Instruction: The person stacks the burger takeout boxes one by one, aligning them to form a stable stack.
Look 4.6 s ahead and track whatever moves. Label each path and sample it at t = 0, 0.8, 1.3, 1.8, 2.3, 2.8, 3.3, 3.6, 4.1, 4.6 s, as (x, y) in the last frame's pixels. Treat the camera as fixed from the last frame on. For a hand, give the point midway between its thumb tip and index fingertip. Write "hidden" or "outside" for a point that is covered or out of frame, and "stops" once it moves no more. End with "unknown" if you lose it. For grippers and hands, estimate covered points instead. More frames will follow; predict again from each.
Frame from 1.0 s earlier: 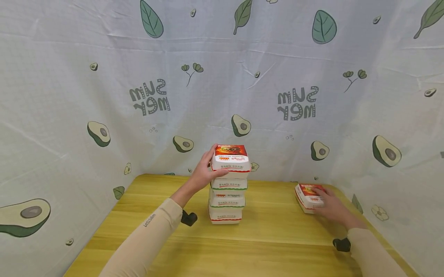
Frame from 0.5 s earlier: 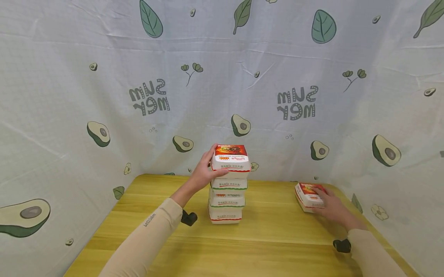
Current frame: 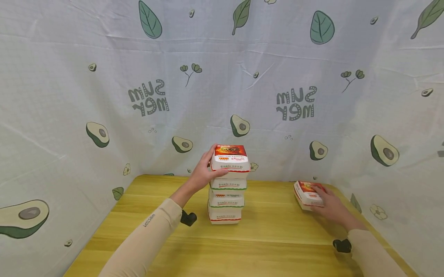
white burger box with red top and red trim: (309, 195) (305, 188) (299, 180) (294, 174) (289, 167) (283, 160) (274, 154) (266, 148) (254, 146) (246, 144)
right hand: (320, 199) (316, 191) (311, 184) (305, 177) (302, 170) (296, 165) (288, 158) (279, 153) (267, 149) (258, 147)

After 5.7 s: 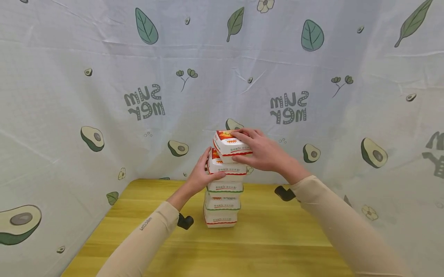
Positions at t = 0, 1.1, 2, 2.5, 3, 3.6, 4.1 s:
right hand: (241, 147) (231, 146) (232, 145) (233, 146) stops

